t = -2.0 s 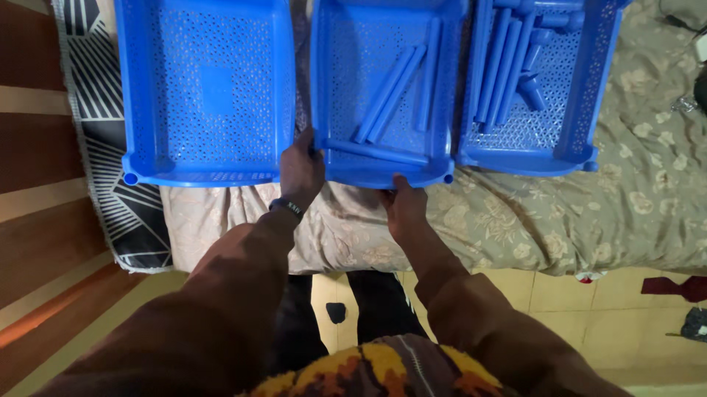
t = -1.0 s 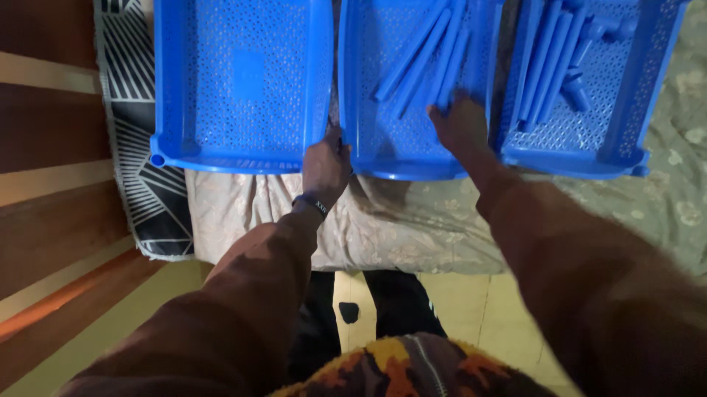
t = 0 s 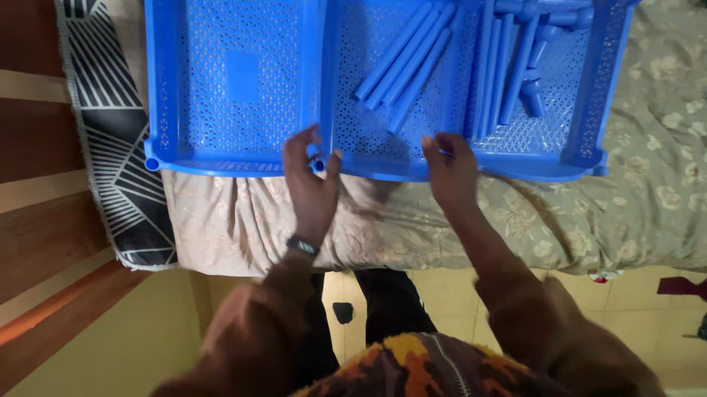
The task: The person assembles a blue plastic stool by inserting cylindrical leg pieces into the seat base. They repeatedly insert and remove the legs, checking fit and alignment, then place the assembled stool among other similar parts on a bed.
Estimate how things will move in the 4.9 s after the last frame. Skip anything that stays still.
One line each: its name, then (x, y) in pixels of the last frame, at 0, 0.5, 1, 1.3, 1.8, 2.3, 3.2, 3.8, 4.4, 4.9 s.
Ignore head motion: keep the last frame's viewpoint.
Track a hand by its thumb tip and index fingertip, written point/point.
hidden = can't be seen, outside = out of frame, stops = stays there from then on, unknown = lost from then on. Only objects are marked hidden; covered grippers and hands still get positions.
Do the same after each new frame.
blue perforated plastic tray: (239, 75) (239, 75) (239, 75) (239, 75) (239, 75) (239, 75) (239, 75) (241, 91) (272, 100) (255, 104)
blue perforated plastic tray: (398, 82) (398, 82) (398, 82) (398, 82) (398, 82) (398, 82) (399, 96) (399, 98) (414, 106) (414, 106)
bunch of plain blue rods: (409, 63) (372, 85) (393, 107) (406, 105) (438, 93) stops
bunch of blue rods and feet: (506, 64) (506, 64) (506, 64) (506, 64) (506, 64) (564, 31) (553, 100) stops
left hand: (336, 156)/(316, 130) (363, 148)/(347, 126) (384, 95)/(390, 71) (389, 67)/(396, 50) (439, 120)/(446, 106) (559, 54)/(502, 73) (325, 116)/(308, 96) (306, 178)/(299, 151) (311, 198)/(309, 172) (333, 188)/(327, 147)
right hand: (432, 138)/(442, 139) (372, 104)/(391, 70) (418, 115)/(413, 65) (454, 103)/(466, 58) (544, 118)/(580, 119) (511, 86)/(541, 78) (466, 141)/(491, 129) (436, 188)/(432, 180) (457, 201)/(467, 176) (445, 195)/(480, 161)

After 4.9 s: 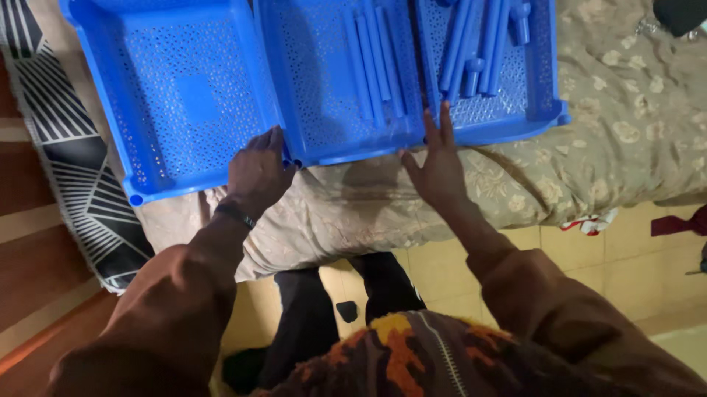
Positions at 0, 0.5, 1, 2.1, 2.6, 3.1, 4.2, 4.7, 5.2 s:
blue perforated plastic tray: (188, 99) (195, 90) outside outside hidden outside hidden hidden hidden
left hand: (295, 171)/(279, 131) (245, 181)/(241, 163) (231, 310)/(220, 264) outside outside unknown
right hand: (405, 154)/(432, 112) (434, 179)/(421, 180) (255, 205)/(263, 192) outside unknown

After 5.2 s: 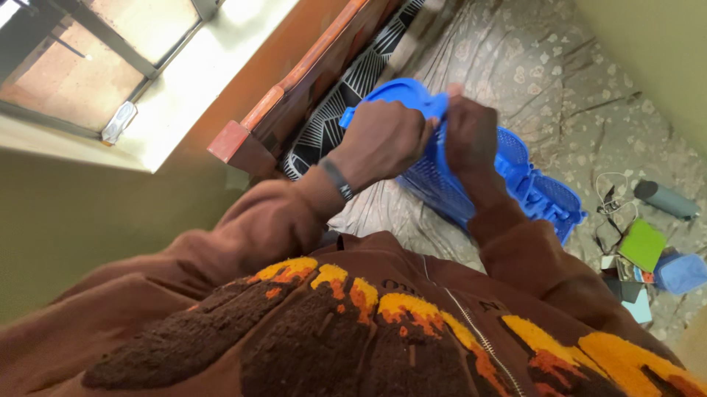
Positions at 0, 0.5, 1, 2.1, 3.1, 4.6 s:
blue perforated plastic tray: (425, 149) (457, 140) (411, 143) (399, 114) (442, 76) (415, 118)
left hand: (433, 121)/(406, 132) (417, 191)/(413, 150) (363, 81)/(372, 108) (304, 27)/(336, 38) (460, 106)/(433, 79) (383, 93)/(390, 100)
right hand: (457, 81)/(450, 111) (560, 64)/(533, 85) (557, 50)/(536, 69) (437, 128)/(484, 89) (480, 89)/(473, 110) (410, 175)/(443, 153)

